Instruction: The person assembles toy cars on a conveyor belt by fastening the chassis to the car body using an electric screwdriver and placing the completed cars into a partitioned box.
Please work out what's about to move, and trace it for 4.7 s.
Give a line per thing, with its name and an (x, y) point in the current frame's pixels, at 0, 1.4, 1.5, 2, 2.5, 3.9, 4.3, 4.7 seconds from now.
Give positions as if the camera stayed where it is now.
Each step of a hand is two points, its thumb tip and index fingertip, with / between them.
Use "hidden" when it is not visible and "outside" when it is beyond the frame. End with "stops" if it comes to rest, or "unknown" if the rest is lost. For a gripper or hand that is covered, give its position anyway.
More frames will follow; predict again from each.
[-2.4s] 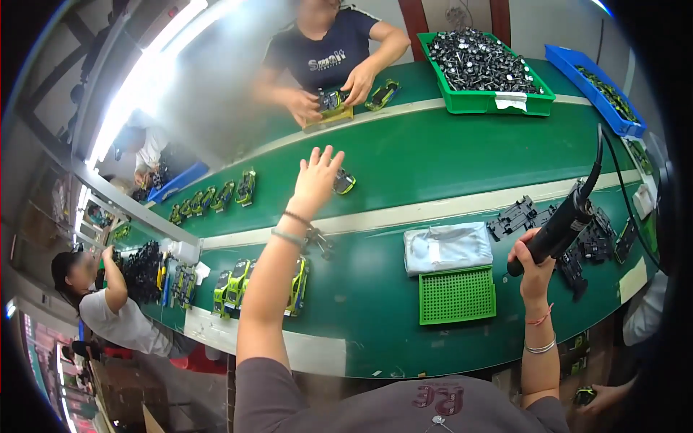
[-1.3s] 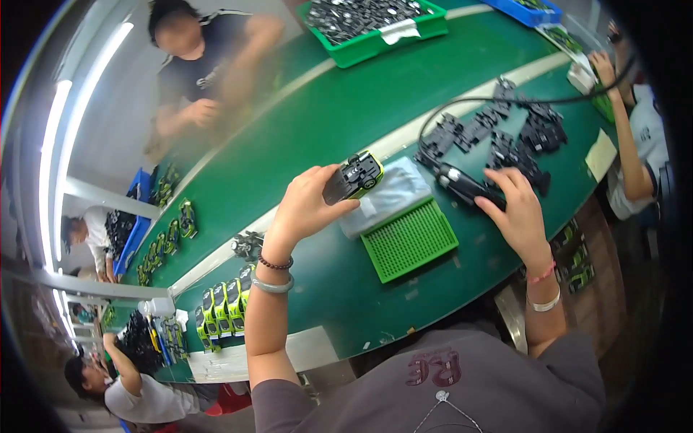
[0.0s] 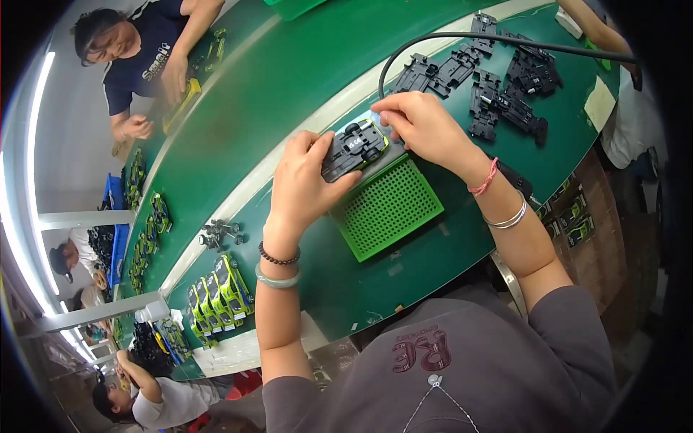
lime green and black toy car: (353, 150) (317, 122) (323, 119) (345, 152) (337, 169) (326, 155) (342, 152) (322, 170)
left hand: (351, 176)/(332, 138) (334, 139)/(288, 119) (342, 138)/(298, 119) (307, 174)/(278, 123) (337, 196)/(312, 156) (313, 186)/(292, 156) (350, 178)/(317, 151) (311, 184)/(283, 159)
right hand: (383, 114)/(377, 111) (355, 126)/(344, 114) (356, 123)/(335, 117) (364, 123)/(337, 147) (359, 117)/(347, 143) unknown

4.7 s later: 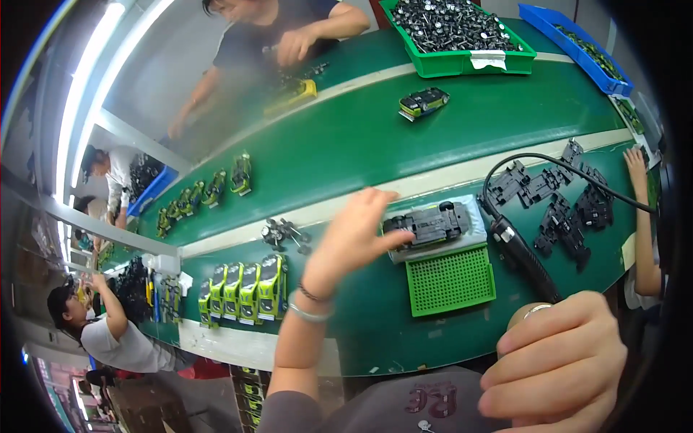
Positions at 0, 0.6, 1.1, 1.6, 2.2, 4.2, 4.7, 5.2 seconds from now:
left hand: (405, 231)/(391, 197) (390, 249)/(385, 214) (390, 248)/(390, 210) (385, 250)/(384, 209) (354, 408)/outside unknown
right hand: outside (625, 364)/(617, 344) (437, 217)/(441, 177) (432, 238)/(431, 193) (443, 239)/(438, 197) (417, 243)/(422, 205) (427, 240)/(430, 205) (422, 235)/(426, 201)

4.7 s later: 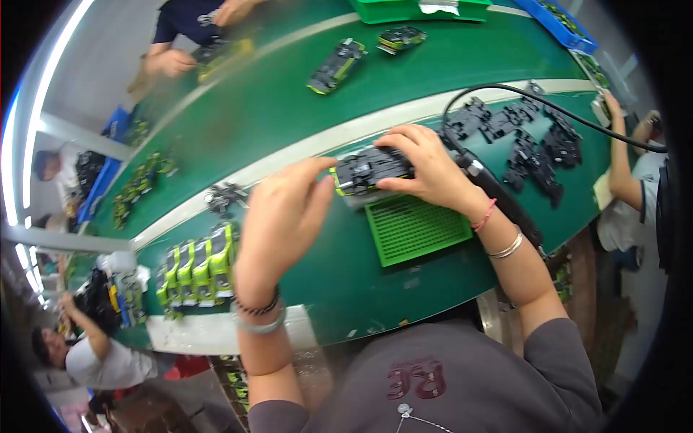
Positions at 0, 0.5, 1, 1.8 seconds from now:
lime green and black toy car: (377, 170) (373, 168) (375, 168) (387, 153)
left hand: (330, 187)/(331, 167) (340, 204)/(328, 177) (337, 215)/(339, 187) (338, 208)/(348, 175)
right hand: (384, 183)/(383, 145) (378, 178)/(377, 143) (385, 179)/(384, 145) (404, 159)/(393, 127)

